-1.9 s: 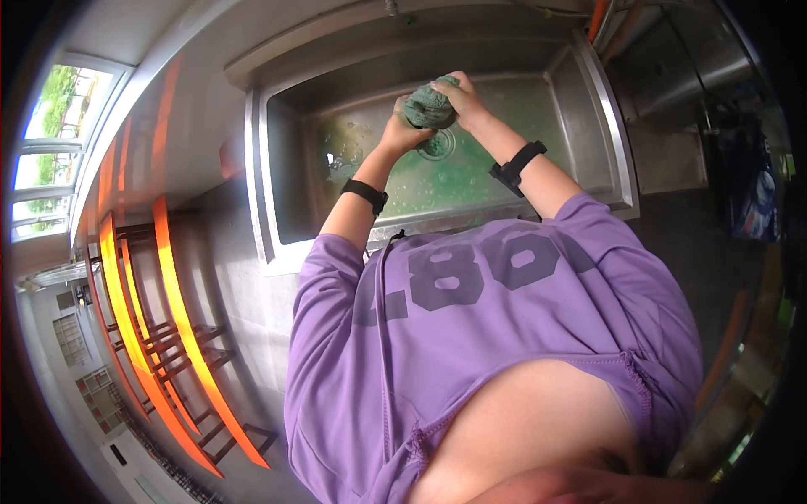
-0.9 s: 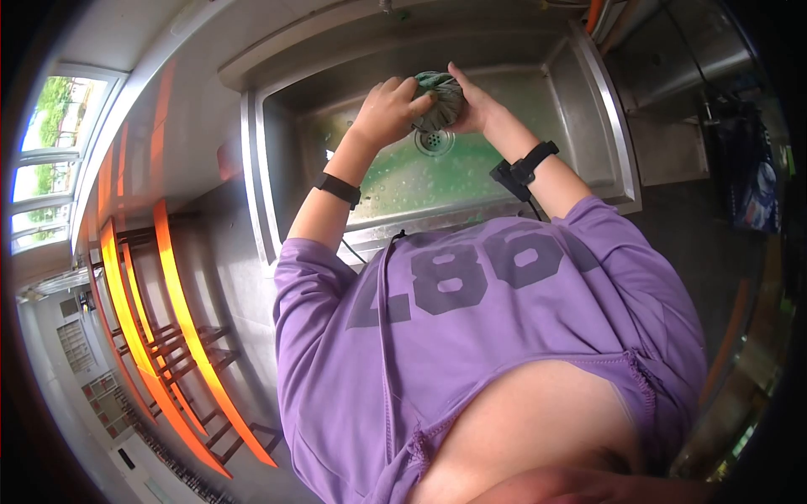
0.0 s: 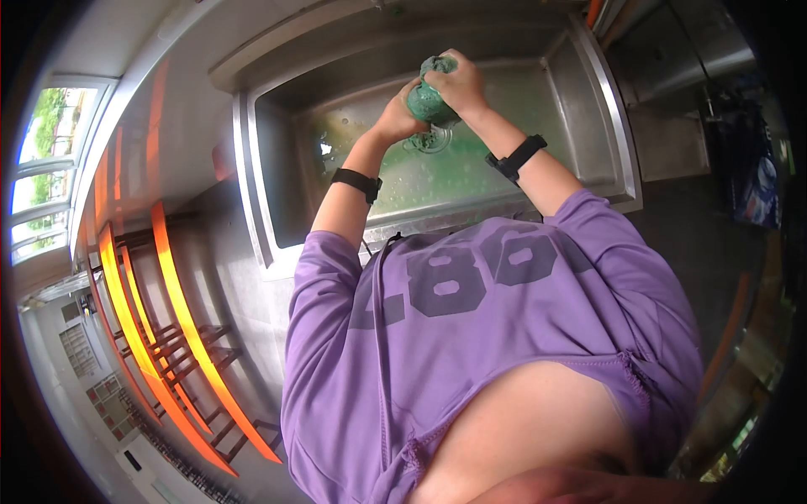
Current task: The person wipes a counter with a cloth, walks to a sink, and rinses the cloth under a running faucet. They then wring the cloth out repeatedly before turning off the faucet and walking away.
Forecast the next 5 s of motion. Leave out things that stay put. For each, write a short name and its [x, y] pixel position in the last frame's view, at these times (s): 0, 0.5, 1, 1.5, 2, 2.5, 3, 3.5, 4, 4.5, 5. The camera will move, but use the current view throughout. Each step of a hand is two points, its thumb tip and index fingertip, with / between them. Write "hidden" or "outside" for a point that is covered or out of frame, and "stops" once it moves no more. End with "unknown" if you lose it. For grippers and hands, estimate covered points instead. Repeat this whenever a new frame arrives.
green cloth: [431, 97] [417, 115] [413, 114] [399, 76] [430, 103] [431, 126] [423, 117] [423, 98] [443, 90] [418, 103] [418, 120]
left hand: [429, 125]/[427, 80] [418, 145]/[411, 98] [408, 139]/[428, 132] [397, 108]/[378, 79] [395, 112]/[416, 93] [400, 123]/[417, 91] [408, 124]/[409, 88] [386, 99]/[395, 75] [426, 118]/[410, 84] [422, 142]/[422, 123] [409, 155]/[398, 132]
right hand: [428, 73]/[436, 66] [410, 94]/[418, 84] [412, 91]/[411, 74] [444, 78]/[415, 69] [476, 70]/[420, 101] [434, 125]/[420, 117] [418, 120]/[417, 103] [446, 67]/[420, 93] [450, 61]/[450, 66] [410, 81]/[419, 74] [410, 97]/[418, 89]

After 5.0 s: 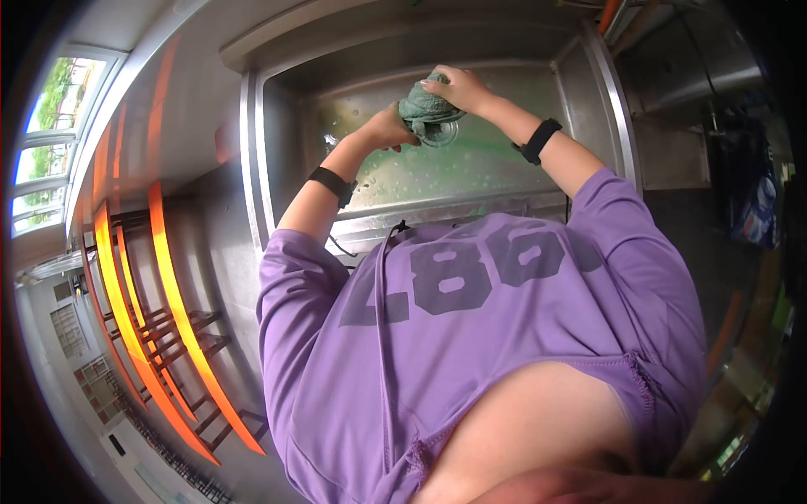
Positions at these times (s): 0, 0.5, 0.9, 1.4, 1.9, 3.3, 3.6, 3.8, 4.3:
green cloth: [429, 111] [440, 119] [545, 221] [618, 344] [678, 392] [688, 450] [692, 455] stops
left hand: [417, 144]/[408, 121] [429, 156]/[404, 112] [510, 240]/[526, 191] [592, 350]/[628, 321] [672, 394]/[687, 378] [694, 446]/[693, 450] [699, 449]/[698, 453] stops
right hand: [423, 87]/[431, 81] [461, 138]/[461, 95] [544, 238]/[566, 200] [611, 356]/[629, 337] [672, 397]/[678, 394] [686, 450]/[679, 458] [690, 453]/[683, 460] [694, 455]/[688, 463] [694, 456]/[690, 460]

